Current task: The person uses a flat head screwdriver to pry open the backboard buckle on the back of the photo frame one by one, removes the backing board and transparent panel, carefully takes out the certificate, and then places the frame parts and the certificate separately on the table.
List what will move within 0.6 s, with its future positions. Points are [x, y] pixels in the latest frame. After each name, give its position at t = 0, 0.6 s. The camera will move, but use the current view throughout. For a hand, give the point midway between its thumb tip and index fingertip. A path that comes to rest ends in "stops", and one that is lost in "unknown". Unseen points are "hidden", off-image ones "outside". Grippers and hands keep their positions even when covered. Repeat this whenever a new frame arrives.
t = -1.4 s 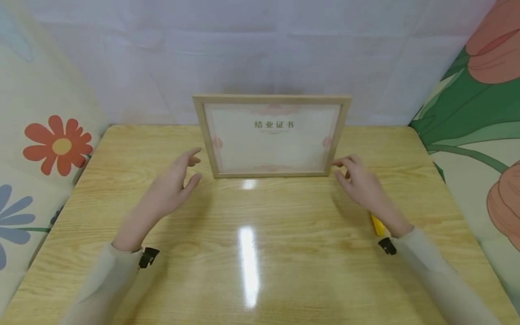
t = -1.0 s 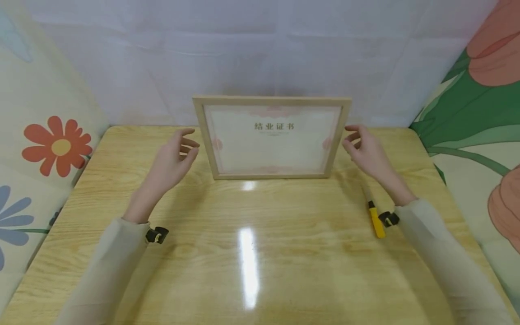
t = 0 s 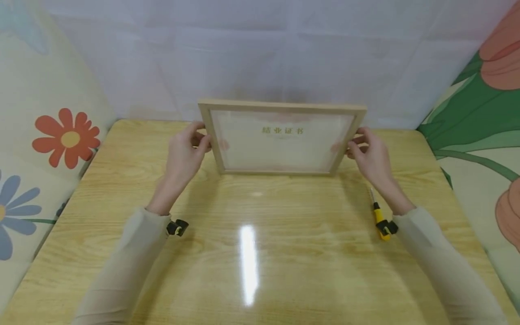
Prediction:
wooden photo frame with black backing: [281, 139] [288, 149]
left hand: [195, 132] [201, 142]
right hand: [330, 137] [342, 145]

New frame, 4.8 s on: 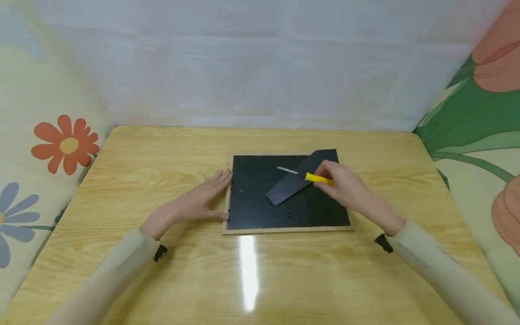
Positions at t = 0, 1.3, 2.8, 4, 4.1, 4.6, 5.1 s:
yellow-handled flat head screwdriver: [310, 177] [249, 182] [245, 179] [222, 169] [223, 169] [238, 172] [250, 194]
right hand: [299, 182] [241, 182] [236, 177] [209, 170] [211, 170] [228, 173] [243, 194]

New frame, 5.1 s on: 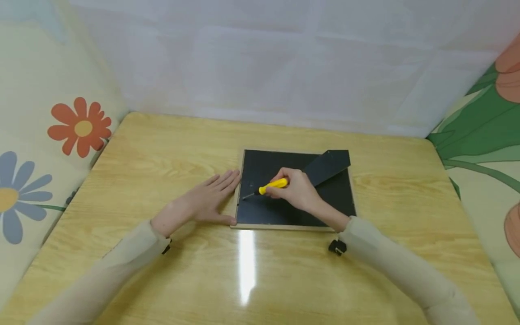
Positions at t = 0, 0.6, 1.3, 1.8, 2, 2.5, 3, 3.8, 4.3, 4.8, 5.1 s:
wooden photo frame with black backing: [296, 189] [296, 189] [296, 189] [296, 189] [296, 189] [296, 189] [296, 189] [298, 189] [298, 193] [300, 205] [299, 210]
yellow-handled flat head screwdriver: [266, 189] [266, 194] [256, 192] [243, 188] [235, 186] [237, 184] [300, 186] [348, 187] [351, 202] [345, 246] [339, 243]
right hand: [253, 189] [253, 194] [241, 192] [226, 189] [218, 190] [217, 188] [278, 174] [329, 191] [329, 197] [323, 239] [321, 247]

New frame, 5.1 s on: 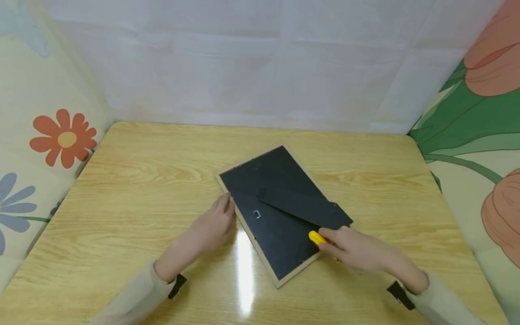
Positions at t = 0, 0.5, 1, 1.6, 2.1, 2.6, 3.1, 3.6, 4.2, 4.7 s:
yellow-handled flat head screwdriver: [320, 240] [341, 209] [344, 234] [347, 210] [272, 203] [273, 209] [273, 210] [267, 218] [255, 205] [247, 201]
left hand: [217, 212] [225, 221] [228, 206] [227, 209] [227, 213] stops
right hand: [303, 245] [316, 201] [318, 223] [318, 201] [260, 201] [262, 207] [263, 208] [255, 216] [239, 204] [228, 202]

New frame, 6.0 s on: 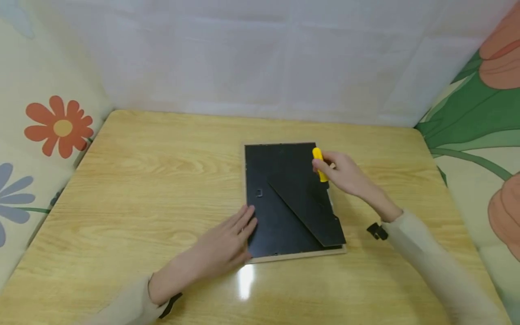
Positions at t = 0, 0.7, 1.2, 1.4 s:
wooden photo frame with black backing: [289, 198] [290, 196] [288, 208] [290, 214]
yellow-handled flat head screwdriver: [323, 175] [327, 172] [339, 198] [344, 216]
left hand: [240, 235] [252, 269] [226, 250] [215, 238]
right hand: [294, 166] [306, 178] [320, 205] [323, 222]

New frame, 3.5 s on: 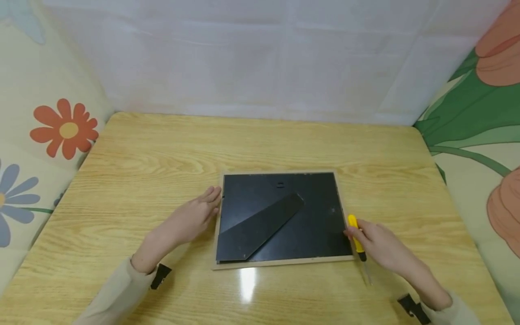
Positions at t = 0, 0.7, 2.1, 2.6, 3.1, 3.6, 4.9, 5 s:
yellow-handled flat head screwdriver: [358, 246] [356, 247] [249, 187] [247, 189] [230, 183] [233, 179] [248, 186] [253, 190]
right hand: [328, 227] [325, 230] [241, 184] [236, 186] [217, 180] [217, 177] [241, 184] [247, 190]

